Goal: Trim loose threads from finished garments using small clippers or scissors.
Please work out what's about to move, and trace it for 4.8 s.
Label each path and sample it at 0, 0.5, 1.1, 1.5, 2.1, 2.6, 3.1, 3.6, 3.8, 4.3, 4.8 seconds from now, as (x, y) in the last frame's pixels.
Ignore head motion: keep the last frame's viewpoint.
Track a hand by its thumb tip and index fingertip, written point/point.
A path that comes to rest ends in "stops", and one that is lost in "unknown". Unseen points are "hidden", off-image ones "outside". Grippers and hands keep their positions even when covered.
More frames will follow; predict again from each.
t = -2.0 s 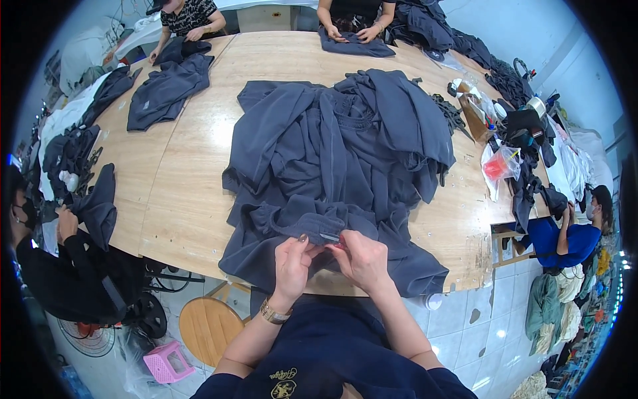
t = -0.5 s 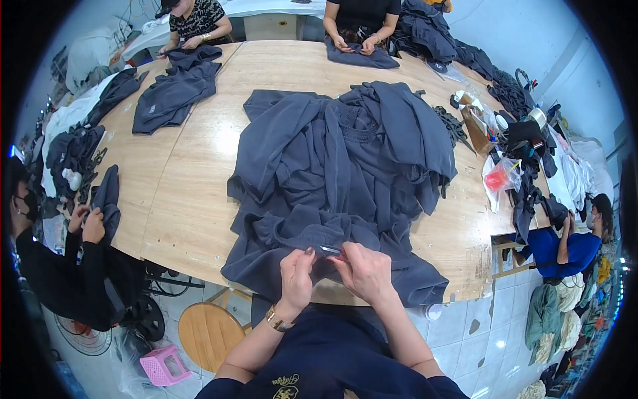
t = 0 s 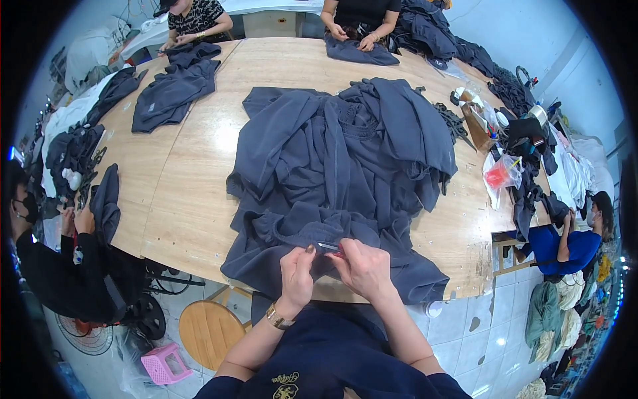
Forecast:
red-handled thread snips: (333, 248) (334, 249) (339, 244) (353, 252) (333, 249) (333, 250) (336, 249) (330, 249) (352, 233) (356, 243) (347, 262)
left hand: (306, 251)/(319, 247) (304, 251)/(318, 249) (306, 247)/(313, 266) (300, 245)/(315, 244) (303, 246)/(321, 246) (302, 246)/(318, 246) (300, 238)/(316, 253) (300, 243)/(318, 243) (299, 237)/(322, 235) (303, 235)/(319, 232) (308, 237)/(317, 232)
right hand: (329, 255)/(344, 251) (331, 257)/(344, 251) (327, 251)/(335, 247) (336, 252)/(345, 254) (329, 257)/(341, 252) (328, 259)/(342, 253) (332, 257)/(343, 253) (329, 256)/(342, 252) (341, 244)/(349, 243) (339, 247)/(342, 249) (331, 263)/(333, 265)

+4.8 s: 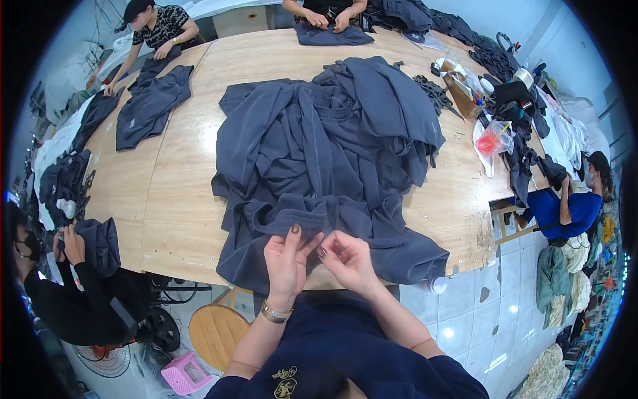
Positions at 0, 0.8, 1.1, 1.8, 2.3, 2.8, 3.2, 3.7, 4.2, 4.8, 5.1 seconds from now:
red-handled thread snips: (336, 249) (327, 234) (324, 236) (322, 234) (320, 233) (331, 234) (326, 232) (332, 228) (317, 243) (328, 233) (311, 293)
right hand: (320, 252)/(322, 254) (320, 243)/(335, 236) (318, 243)/(333, 239) (318, 241)/(335, 239) (319, 236)/(321, 222) (327, 244)/(337, 236) (320, 241)/(338, 235) (319, 238)/(334, 230) (318, 241)/(318, 227) (318, 240)/(323, 233) (308, 290)/(307, 282)

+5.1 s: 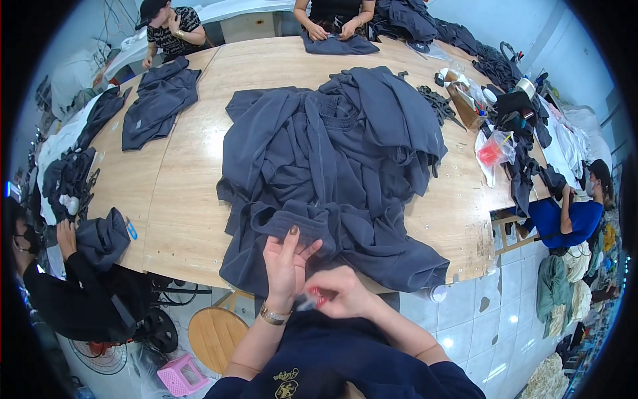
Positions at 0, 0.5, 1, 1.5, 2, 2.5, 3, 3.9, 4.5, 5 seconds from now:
red-handled thread snips: (313, 297) (331, 237) (328, 238) (338, 229) (316, 289) (328, 238) (339, 231) (338, 232) (344, 228) (342, 251)
left hand: (294, 230)/(296, 223) (294, 231)/(297, 223) (293, 232)/(300, 225) (298, 232)/(301, 225) (293, 229)/(296, 222) (292, 231)/(298, 223) (297, 232)/(301, 223) (312, 242)/(310, 230) (307, 238)/(304, 227) (296, 232)/(299, 223)
right hand: (311, 294)/(310, 286) (326, 244)/(341, 239) (323, 245)/(340, 240) (326, 238)/(337, 237) (316, 293)/(316, 282) (325, 245)/(338, 240) (327, 238)/(336, 238) (326, 237)/(324, 236) (326, 235)/(326, 239) (322, 256)/(328, 252)

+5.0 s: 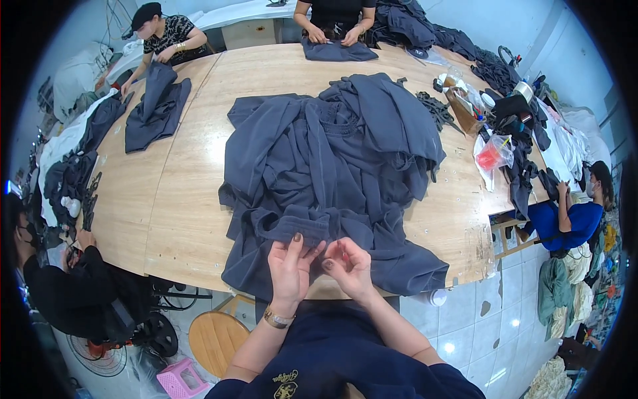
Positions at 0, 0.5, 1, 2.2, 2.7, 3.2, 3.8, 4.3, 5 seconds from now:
red-handled thread snips: (342, 255) (330, 241) (327, 241) (332, 247) (324, 243) (325, 247) (341, 261) (340, 258) (335, 246)
left hand: (296, 237)/(299, 228) (292, 235)/(296, 226) (293, 237)/(297, 227) (293, 239)/(302, 227) (295, 242)/(303, 231) (294, 241)/(303, 231) (305, 242)/(310, 230) (309, 243)/(313, 230) (297, 238)/(301, 223)
right hand: (322, 260)/(328, 256) (323, 249)/(335, 245) (322, 250)/(334, 245) (325, 255)/(335, 253) (318, 253)/(334, 249) (318, 257)/(335, 253) (320, 250)/(326, 231) (331, 244)/(333, 237) (326, 251)/(335, 243)

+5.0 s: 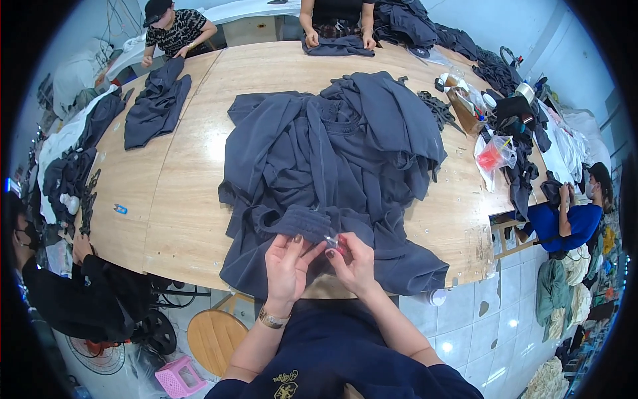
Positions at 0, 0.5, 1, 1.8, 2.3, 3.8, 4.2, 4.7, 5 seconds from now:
red-handled thread snips: (336, 245) (326, 244) (326, 247) (321, 263) (325, 261) (327, 245) (352, 232) (342, 233) (346, 233)
left hand: (298, 237)/(303, 222) (298, 240)/(304, 227) (297, 242)/(312, 238) (300, 243)/(313, 248) (298, 243)/(310, 258) (299, 241)/(311, 244) (310, 239)/(309, 254) (330, 251)/(328, 250) (336, 253)/(332, 253)
right hand: (327, 250)/(336, 242) (320, 253)/(333, 248) (319, 248)/(324, 231) (318, 260)/(317, 246) (321, 256)/(321, 241) (321, 255)/(335, 248) (337, 236)/(348, 239) (332, 229)/(336, 237) (339, 227)/(343, 235)

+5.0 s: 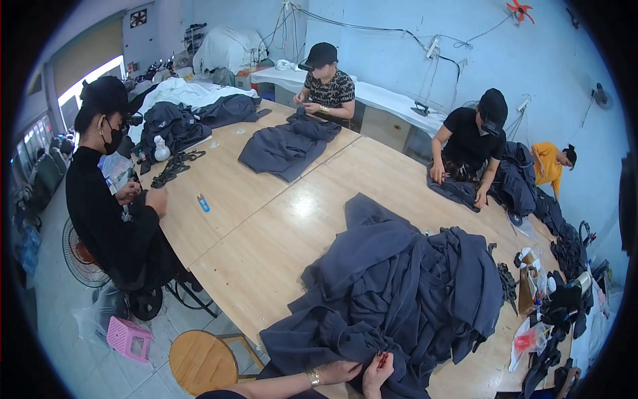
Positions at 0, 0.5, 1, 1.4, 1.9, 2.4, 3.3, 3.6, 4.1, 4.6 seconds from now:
red-handled thread snips: (382, 360) (377, 358) (382, 358) (380, 350) (369, 364) (380, 377) (359, 365) stops
left hand: (361, 369)/(358, 367) (359, 368)/(357, 364) (365, 366)/(364, 361) (353, 356)/(347, 356) (348, 352)/(356, 351) (348, 346)/(354, 337) (347, 349)/(354, 339) (348, 347)/(355, 343) stops
right hand: (380, 353)/(378, 360) (376, 354)/(375, 355) (377, 354)/(379, 355) (381, 348)/(378, 350) (366, 360)/(367, 363) (373, 369)/(375, 371) (352, 366)/(364, 369) stops

